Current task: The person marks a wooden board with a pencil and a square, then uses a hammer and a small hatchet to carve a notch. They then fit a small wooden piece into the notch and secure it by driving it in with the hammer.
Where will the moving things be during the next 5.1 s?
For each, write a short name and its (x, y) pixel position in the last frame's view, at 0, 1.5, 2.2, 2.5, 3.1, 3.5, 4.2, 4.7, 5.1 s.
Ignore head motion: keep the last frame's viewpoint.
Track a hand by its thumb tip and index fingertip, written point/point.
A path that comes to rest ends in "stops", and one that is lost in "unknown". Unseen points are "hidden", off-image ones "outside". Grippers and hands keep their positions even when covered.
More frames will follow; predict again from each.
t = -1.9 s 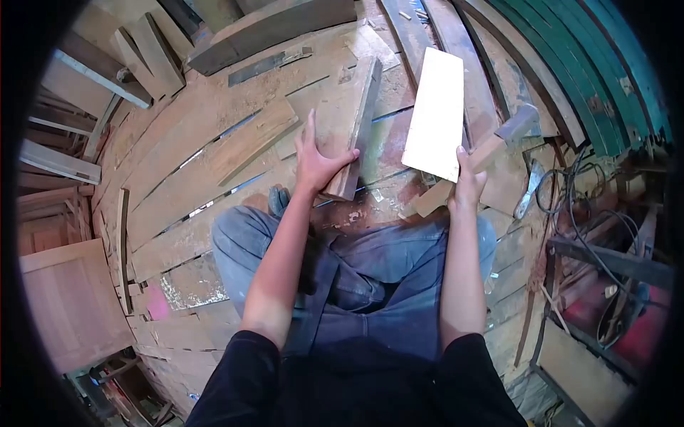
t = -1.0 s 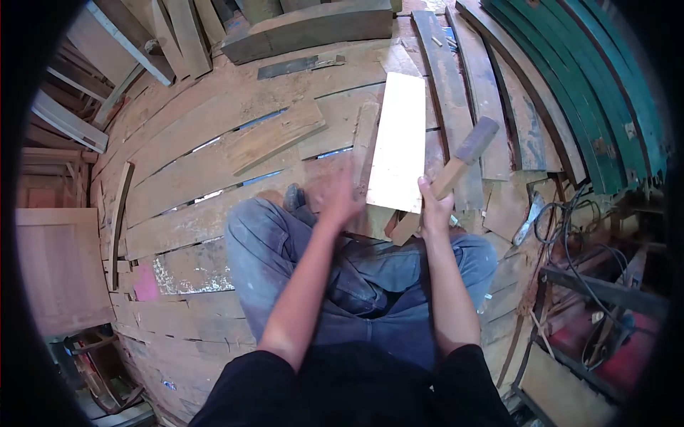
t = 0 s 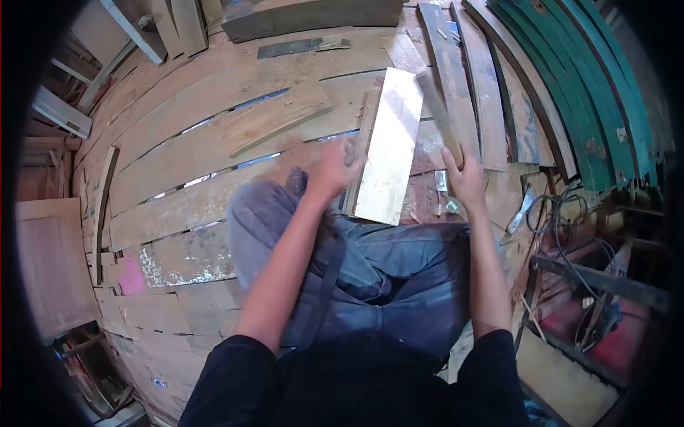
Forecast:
wooden stick with gray sandpaper end: (447, 130) (428, 164) (415, 139) (408, 121) (394, 105) (403, 123) (400, 124) (413, 90) (376, 95)
left hand: (366, 161)/(349, 145) (370, 172)/(357, 152) stops
right hand: (442, 154)/(452, 151) (369, 146)/(383, 132) (393, 120)/(397, 103) (394, 108)/(397, 88) (388, 99)/(393, 80) (396, 121)/(386, 103) (392, 121)/(386, 101) (401, 42)/(401, 22) (433, 105)/(444, 99)

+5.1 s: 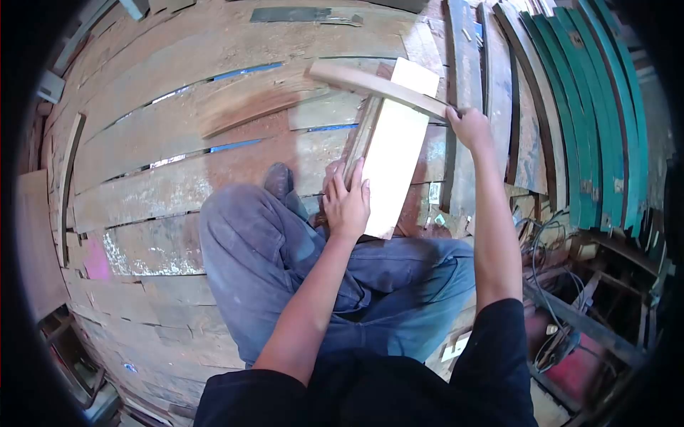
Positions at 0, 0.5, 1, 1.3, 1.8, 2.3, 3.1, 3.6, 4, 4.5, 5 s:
pale curved wooden board: (398, 145) (396, 148) (392, 142) (391, 147) (398, 149) (400, 144) (403, 126) (397, 151) (398, 144) (414, 129) (395, 132)
wooden stick with gray sandpaper end: (385, 90) (397, 73) (406, 37) (402, 75) (409, 117) (421, 51) (380, 94) (404, 49) (421, 64) (410, 113) (422, 52)
left hand: (366, 184)/(358, 160) (366, 184)/(358, 160) (368, 185)/(358, 160) (365, 184)/(357, 161) (376, 181)/(366, 152) (377, 176)/(363, 151) (372, 178)/(361, 152) (374, 175)/(364, 151) (376, 175)/(367, 151) (383, 177)/(371, 153) (372, 177)/(363, 154)
right hand: (448, 116)/(460, 111) (408, 110)/(417, 86) (406, 58)/(412, 46) (400, 104)/(408, 85) (401, 149)/(414, 129) (416, 75)/(426, 60) (378, 134)/(389, 108) (400, 72)/(411, 54) (411, 84)/(423, 68) (403, 148)/(417, 124) (415, 73)/(424, 58)

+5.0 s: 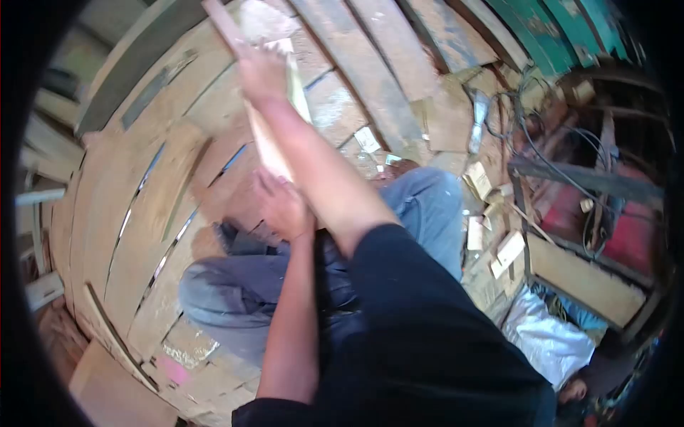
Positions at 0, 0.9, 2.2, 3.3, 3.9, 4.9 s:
pale curved wooden board: (273, 126) (288, 114) (278, 137) (284, 112) (280, 113) (288, 112)
wooden stick with gray sandpaper end: (235, 41) (258, 107) (221, 37) (261, 102) (256, 112) (248, 99)
right hand: (246, 62)/(244, 42) (275, 150)/(264, 122) (226, 63)/(223, 40) (272, 141)/(259, 113) (276, 152)/(265, 121) outside

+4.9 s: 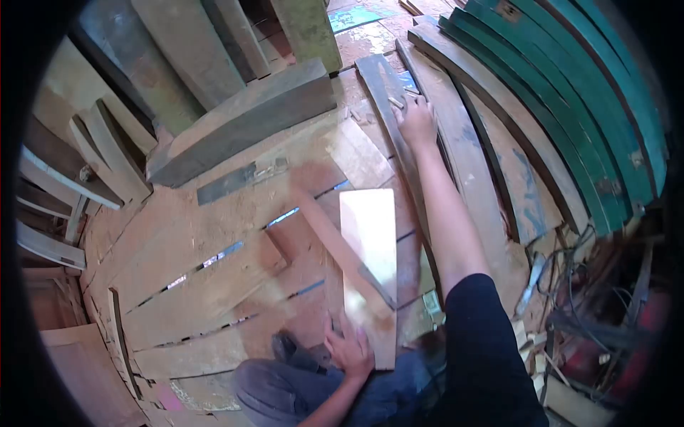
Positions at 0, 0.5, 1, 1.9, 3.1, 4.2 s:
bunch of small wooden pegs: (406, 99) (417, 92) (417, 93) (356, 110) (341, 115) (438, 92)
right hand: (397, 109)/(402, 103) (414, 97)/(413, 94) (412, 93)/(407, 88) (343, 109)/(358, 107) (337, 115)/(340, 115) (419, 81)/(425, 77)

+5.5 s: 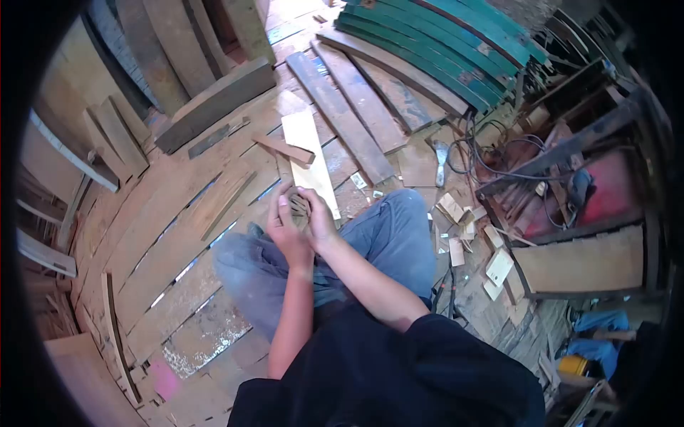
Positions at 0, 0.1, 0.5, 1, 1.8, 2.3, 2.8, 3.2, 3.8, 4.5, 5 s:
pale curved wooden board: (310, 164) (310, 164) (310, 164) (310, 164) (310, 164) (310, 164) (310, 164) (310, 164) (310, 164) (302, 164) (233, 176)
wooden stick with gray sandpaper end: (284, 148) (284, 148) (284, 148) (284, 148) (284, 148) (284, 148) (284, 148) (284, 148) (284, 148) (322, 106) (378, 118)
bunch of small wooden pegs: (298, 207) (296, 202) (291, 190) (260, 201) (191, 247) (174, 242) (177, 239) (177, 234) stops
left hand: (280, 198)/(291, 185) (279, 196)/(288, 179) (252, 199)/(264, 170) (210, 212)/(213, 179) (165, 265)/(170, 257) (220, 295)/(207, 291) (220, 296)/(207, 292) (226, 294)/(212, 289) (204, 241)/(199, 232) (320, 194)/(289, 163) (216, 216)/(215, 178)
right hand: (303, 189)/(289, 190) (305, 190)/(286, 185) (295, 176)/(266, 168) (190, 225)/(170, 168) (191, 241)/(188, 251) (157, 234)/(163, 245) (168, 248)/(167, 241) (154, 200)/(157, 195) (312, 150)/(317, 141) (344, 128)/(341, 129) (378, 143)/(379, 143)

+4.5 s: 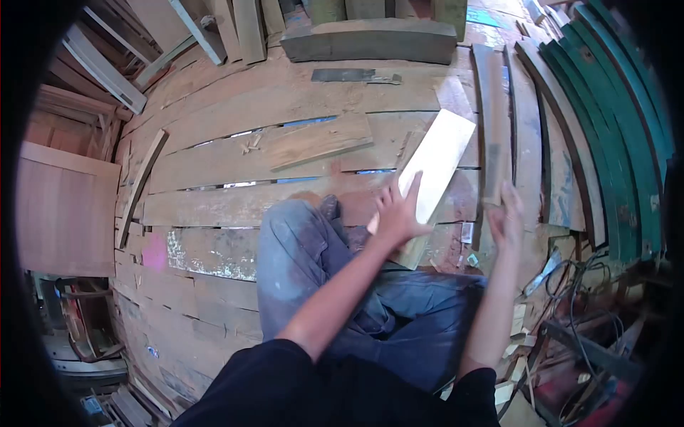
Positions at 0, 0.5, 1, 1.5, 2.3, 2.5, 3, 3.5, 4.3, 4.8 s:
pale curved wooden board: (427, 173) (347, 129) (343, 137) (376, 91) (379, 75) stops
wooden stick with gray sandpaper end: (494, 133) (533, 187) (524, 183) (525, 183) (499, 170) stops
small pale wooden block: hidden hidden hidden hidden (521, 368) (521, 368) (529, 356) (502, 322) (424, 266) (398, 241)
left hand: (425, 229)/(418, 172) (297, 166)/(324, 125) (299, 165)/(320, 127) (336, 101)/(368, 75) (324, 104)/(366, 89) (274, 140)/(305, 116) (232, 208)/(252, 186) (487, 349)/(514, 309) (396, 262)/(397, 247) (373, 235)/(378, 221)
right hand: (504, 185)/(498, 179) (515, 217)/(515, 215) (513, 214)/(511, 217) (514, 218)/(514, 219) (531, 293)/(540, 290) (497, 370)/(508, 367) (533, 351)/(539, 347) (521, 332)/(511, 309) (555, 357)/(562, 344) (605, 392)/(608, 391)

